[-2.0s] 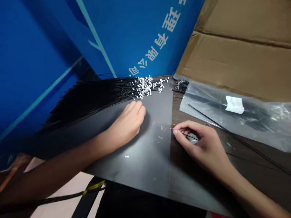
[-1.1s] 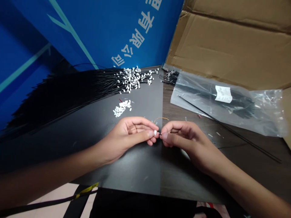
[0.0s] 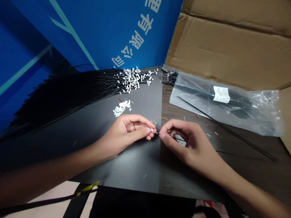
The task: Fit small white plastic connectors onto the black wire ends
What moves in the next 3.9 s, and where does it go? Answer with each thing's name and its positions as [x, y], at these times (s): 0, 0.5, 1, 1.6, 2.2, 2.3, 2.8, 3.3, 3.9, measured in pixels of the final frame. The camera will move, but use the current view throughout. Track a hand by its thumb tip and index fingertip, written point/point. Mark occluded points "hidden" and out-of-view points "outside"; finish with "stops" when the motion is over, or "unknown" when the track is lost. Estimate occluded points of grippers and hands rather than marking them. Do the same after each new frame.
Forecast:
small white plastic connector: [152, 130] [152, 128] [153, 129] [155, 132] [156, 134] stops
left hand: [157, 132]/[156, 130] [158, 132]/[155, 127] [159, 134]/[157, 126] [158, 137]/[161, 130] [156, 138]/[164, 133] [155, 136]/[165, 133] [154, 137]/[163, 136] stops
right hand: [159, 136]/[161, 143] [160, 136]/[161, 142] [159, 135]/[161, 142] [159, 138]/[159, 143] [161, 141]/[161, 145] [161, 141]/[161, 145] [161, 143]/[163, 148] [158, 143]/[161, 146] [156, 143]/[161, 146]

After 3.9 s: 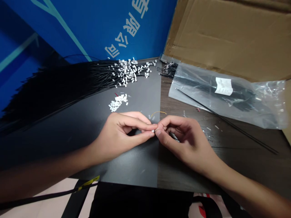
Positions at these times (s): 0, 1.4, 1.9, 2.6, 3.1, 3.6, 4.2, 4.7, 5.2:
thin black wire: [216, 147] [144, 127] hidden hidden hidden hidden hidden hidden hidden
thin black wire: hidden hidden [243, 132] [198, 120] [180, 127] [221, 148] [226, 145] [232, 146] [225, 145]
right hand: [154, 139]/[159, 141] [191, 97]/[185, 95] [194, 94]/[186, 94] [172, 119]/[172, 128] [163, 128]/[167, 137] [160, 126]/[159, 133] [161, 122]/[162, 127] [151, 138]/[159, 140] [153, 138]/[159, 140]

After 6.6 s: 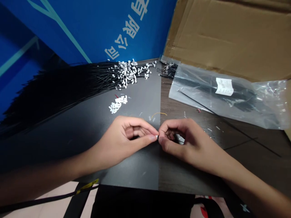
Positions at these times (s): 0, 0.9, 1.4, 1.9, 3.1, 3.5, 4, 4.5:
small white plastic connector: [156, 137] [157, 138] [156, 135] [157, 134] [155, 131] stops
left hand: [158, 140]/[159, 137] [157, 140]/[160, 139] [158, 138]/[159, 138] [158, 137]/[159, 136] [158, 133]/[158, 132] [157, 133]/[159, 131] [158, 136]/[161, 132] [157, 135]/[162, 132]
right hand: [159, 144]/[165, 149] [158, 143]/[163, 147] [156, 143]/[163, 146] [155, 143]/[165, 146] [156, 140]/[161, 143] [152, 141]/[161, 142] [153, 141]/[160, 142] [156, 142]/[161, 143]

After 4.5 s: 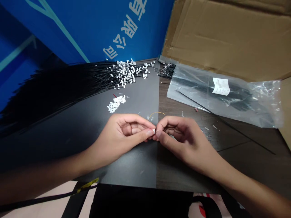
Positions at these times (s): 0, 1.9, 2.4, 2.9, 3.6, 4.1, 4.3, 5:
thin black wire: [220, 151] hidden [37, 85] hidden hidden hidden hidden hidden
small white plastic connector: [154, 131] hidden [110, 46] hidden hidden hidden hidden hidden
thin black wire: hidden [236, 130] [239, 133] [233, 139] [226, 146] [175, 132] [177, 130] [175, 125]
right hand: [154, 141]/[158, 142] [187, 96]/[181, 95] [191, 94]/[184, 95] [169, 114]/[167, 120] [162, 129]/[160, 134] [153, 133]/[159, 136] [155, 128]/[161, 132] [155, 128]/[162, 130]

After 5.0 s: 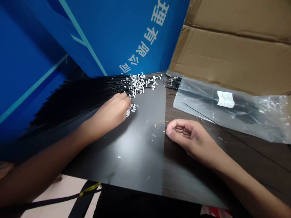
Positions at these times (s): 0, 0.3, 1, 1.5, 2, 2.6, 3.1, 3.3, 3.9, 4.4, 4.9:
thin black wire: [182, 133] [186, 139] [165, 138] [165, 136] [163, 136] [216, 158] [220, 160] [220, 160] [219, 159] [220, 161] [236, 168]
small white plastic connector: hidden hidden [157, 130] [157, 133] [160, 134] [161, 136] [161, 136] [161, 135] [161, 135] [162, 136] [164, 136]
left hand: [128, 107]/[129, 113] [153, 123]/[152, 126] [163, 135]/[159, 133] [162, 136]/[163, 133] [163, 136]/[163, 134] [163, 139]/[163, 136] [163, 141]/[164, 137] [163, 140]/[164, 137] [163, 139]/[163, 137] [163, 138]/[163, 137] [163, 137]/[168, 136]
right hand: [163, 135]/[169, 138] [163, 139]/[171, 142] [162, 141]/[167, 145] [163, 138]/[168, 145] [159, 143]/[166, 143] [159, 146]/[167, 144] [163, 143]/[164, 145] [163, 142]/[164, 145] [162, 143]/[164, 145] [157, 145]/[163, 146] [158, 143]/[166, 146]

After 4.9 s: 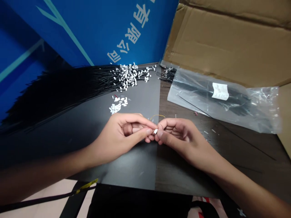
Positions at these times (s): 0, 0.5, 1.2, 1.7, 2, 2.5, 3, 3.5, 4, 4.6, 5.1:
thin black wire: [232, 164] [237, 167] [175, 127] [76, 98] [48, 90] hidden hidden hidden hidden hidden hidden
small white plastic connector: [156, 131] [154, 132] [81, 38] [112, 67] [116, 71] hidden hidden hidden hidden hidden hidden
thin black wire: [227, 128] [227, 128] [227, 128] [228, 132] [227, 131] [227, 131] [223, 145] [213, 145] [215, 144] [214, 145] [214, 145]
left hand: [154, 133]/[160, 131] [157, 136]/[159, 132] [102, 52]/[95, 50] unknown
right hand: [148, 139]/[158, 142] [147, 140]/[157, 143] [187, 100]/[182, 99] [184, 101]/[182, 103] [185, 100]/[183, 105] [187, 99]/[181, 99] [167, 119]/[165, 125] [157, 134]/[157, 139] [159, 134]/[156, 138] [157, 129]/[158, 136] [156, 130]/[158, 137]

